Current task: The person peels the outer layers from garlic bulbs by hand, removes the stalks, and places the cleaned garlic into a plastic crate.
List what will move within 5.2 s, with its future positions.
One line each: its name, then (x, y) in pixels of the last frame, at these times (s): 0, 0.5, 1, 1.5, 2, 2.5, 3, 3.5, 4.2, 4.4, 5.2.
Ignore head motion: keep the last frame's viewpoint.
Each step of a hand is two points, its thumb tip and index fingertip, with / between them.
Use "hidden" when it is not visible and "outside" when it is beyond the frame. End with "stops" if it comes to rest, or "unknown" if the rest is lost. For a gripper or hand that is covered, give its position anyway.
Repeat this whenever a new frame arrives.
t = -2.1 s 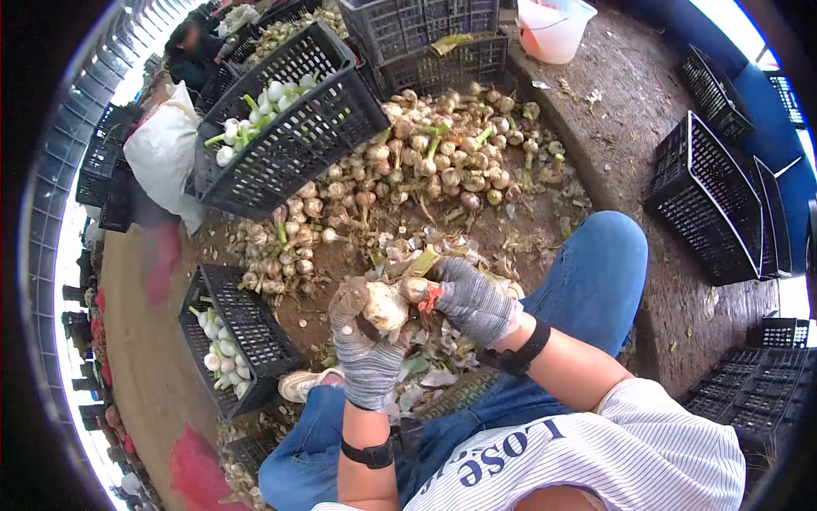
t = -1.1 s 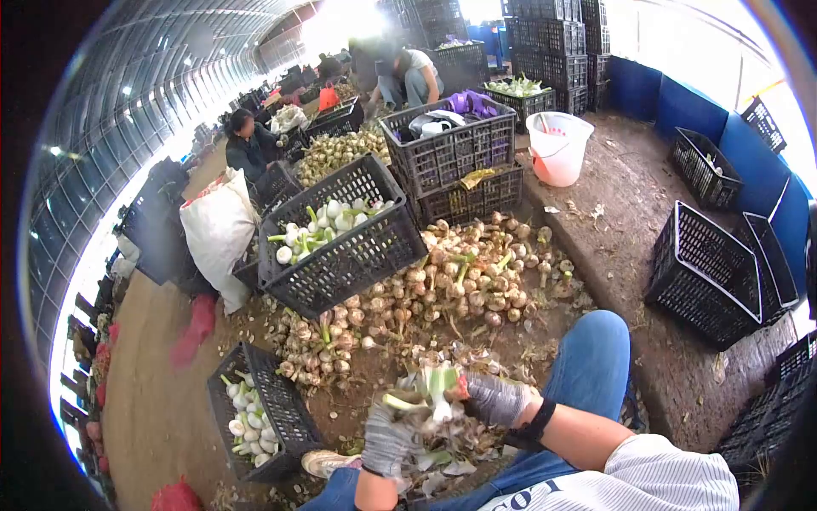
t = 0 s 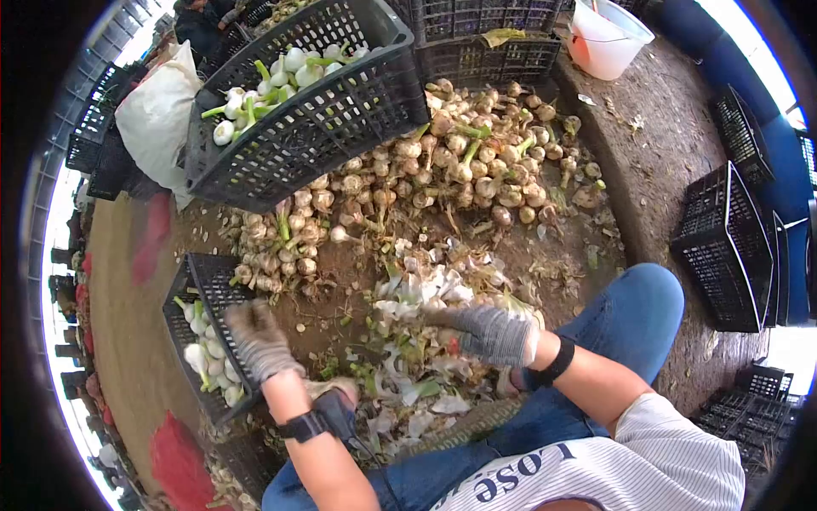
garlic bulb with stalk: (338, 234) (367, 264) (420, 317) (420, 357) (436, 354) (433, 365) (344, 332) (415, 370) (377, 332) (183, 150) hidden
left hand: (232, 308)/(237, 306) (349, 235)/(344, 231) (454, 342)/(411, 301) (476, 425)/(420, 379) (418, 415)/(432, 342) (428, 391)/(416, 367) (349, 397)/(361, 366) (400, 443)/(423, 413) (352, 352)/(374, 336) (169, 217)/(203, 182) (446, 192)/(428, 176)
right hand: (448, 343)/(430, 319) (435, 295)/(427, 282) (462, 321)/(447, 282) (490, 387)/(465, 357) (480, 376)/(463, 333) (491, 382)/(468, 371) (721, 359)/(682, 344) (516, 484)/(532, 484) (479, 374)/(455, 336) (460, 331)/(452, 303) (498, 286)/(495, 265)

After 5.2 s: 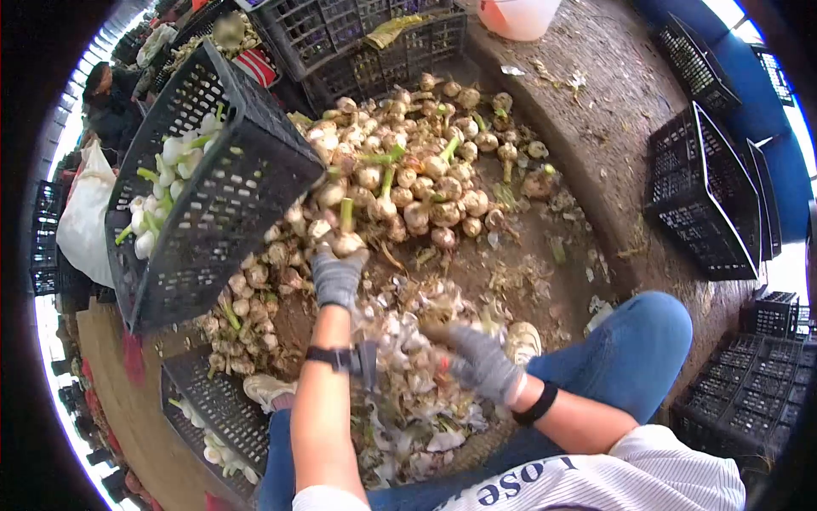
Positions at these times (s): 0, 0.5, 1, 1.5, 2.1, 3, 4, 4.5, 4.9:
garlic bulb with thick green stalk: (347, 243) (416, 445) (419, 461) (407, 443) (356, 406) (157, 350) hidden hidden hidden
small garlic bulb with green stalk: hidden hidden hidden hidden hidden hidden (374, 345) (414, 443) (420, 466)
left hand: (363, 252)/(339, 238) (429, 453)/(405, 423) (374, 441)/(423, 420) (386, 429)/(390, 410) (336, 426)/(346, 395) (149, 376)/(150, 353) (392, 352)/(380, 334) (427, 452)/(397, 422) (395, 459)/(381, 426)
right hand: (437, 366)/(431, 336) (439, 446)/(431, 428) (454, 478)/(437, 447) (464, 439)/(449, 432) (466, 465)/(457, 408) (427, 419)/(419, 395) (429, 387)/(420, 359) (425, 441)/(416, 421) (436, 457)/(428, 442)

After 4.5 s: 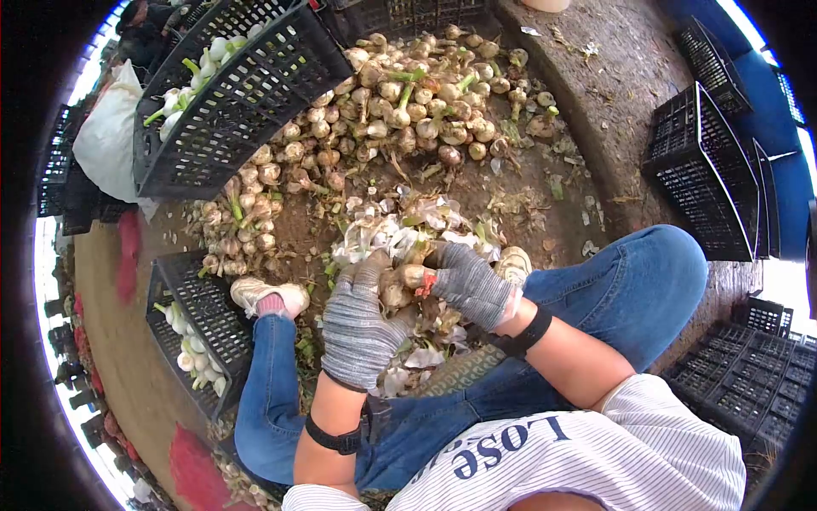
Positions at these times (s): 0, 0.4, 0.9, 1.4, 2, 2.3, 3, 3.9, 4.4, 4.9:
small garlic bulb with green stalk: (394, 289) (397, 312) (380, 287) (384, 292) (344, 270) (323, 255) hidden (363, 374) (367, 367) (352, 355)
garlic bulb with green stalk: hidden hidden hidden hidden hidden hidden hidden (369, 341) (376, 323) (359, 333)
left hand: (407, 309)/(382, 256) (373, 288)/(364, 268) (345, 268)/(371, 250) (346, 282)/(381, 274) (319, 296)/(315, 263) (289, 249)/(305, 242) (349, 188)/(337, 178) (336, 328)/(366, 295) (347, 343)/(377, 286) (339, 322)/(346, 292)
right hand: (407, 279)/(401, 266) (417, 294)/(410, 284) (410, 285)/(405, 278) (415, 297)/(407, 272) (516, 192)/(501, 176) (404, 303)/(400, 264) (391, 253)/(402, 244) (401, 338)/(393, 316) (421, 307)/(407, 290) (472, 235)/(439, 237)

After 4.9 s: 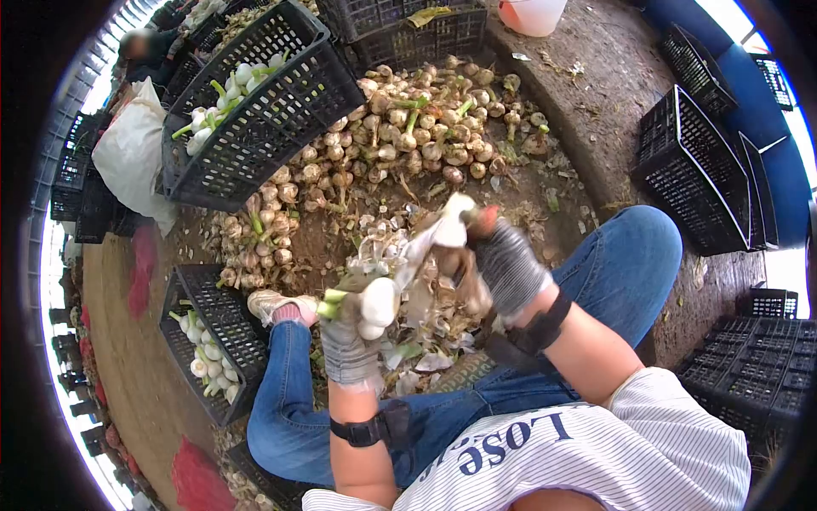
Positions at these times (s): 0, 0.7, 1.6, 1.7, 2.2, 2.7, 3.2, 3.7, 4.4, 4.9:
small garlic bulb with green stalk: (370, 327) (175, 150) hidden hidden hidden hidden hidden hidden hidden hidden
garlic bulb with green stalk: (378, 300) (192, 118) hidden hidden hidden hidden hidden hidden hidden hidden
pinkish garlic bulb with long stalk: hidden hidden (332, 187) (357, 195) (395, 248) (387, 255) (394, 239) (402, 236) (359, 222) hidden
left hand: (361, 294)/(366, 274) (144, 135)/(164, 127) (345, 192)/(329, 185) (371, 205)/(353, 190) (421, 266)/(383, 229) (350, 239)/(407, 235) (362, 236)/(384, 227) (390, 236)/(387, 217) (335, 223)/(352, 201) (295, 129)/(293, 129)
right hand: (468, 212)/(443, 216) (411, 276)/(412, 268) (413, 223)/(411, 222) (413, 210)/(407, 212) (418, 232)/(410, 226) (420, 248)/(411, 235) (435, 215)/(420, 215) (421, 231)/(417, 220) (419, 234)/(418, 215) (416, 232)/(415, 234)

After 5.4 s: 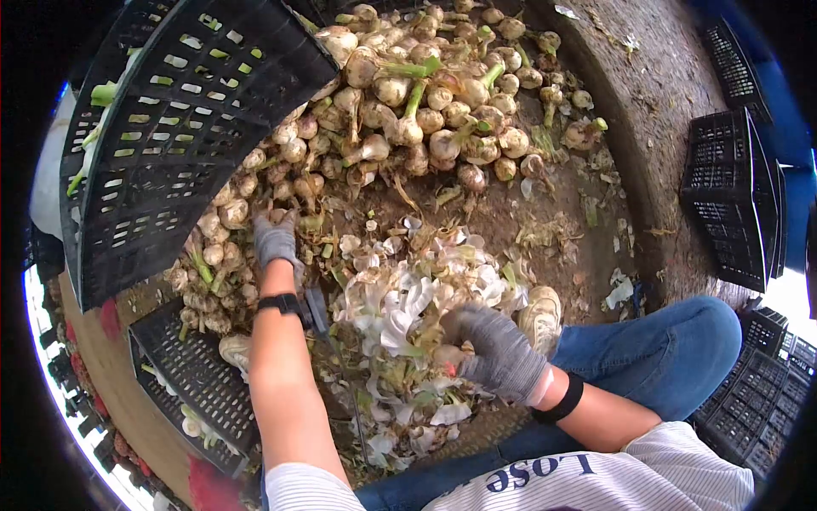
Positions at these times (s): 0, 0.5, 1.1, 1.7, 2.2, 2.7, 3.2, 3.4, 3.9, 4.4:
garlic bulb with thick green stalk: (277, 216) (445, 403) (463, 465) (441, 456) (459, 451) (255, 453) hidden hidden hidden hidden
small brownish garlic bulb: hidden hidden hidden hidden hidden hidden hidden hidden (455, 389) (462, 455)
left hand: (286, 212)/(272, 217) (387, 363)/(394, 330) (465, 485)/(423, 438) (350, 426)/(429, 386) (444, 450)/(421, 429) (266, 474)/(242, 441) (361, 226)/(346, 203) (409, 172)/(389, 171) (469, 391)/(441, 342) (492, 471)/(445, 424)
right hand: (446, 361)/(443, 329) (508, 449)/(494, 394) (505, 456)/(495, 411) (505, 477)/(474, 450) (523, 416)/(495, 407) (519, 428)/(510, 369) (473, 368)/(458, 336) (481, 343)/(469, 304) (509, 404)/(486, 358) (499, 446)/(489, 426)

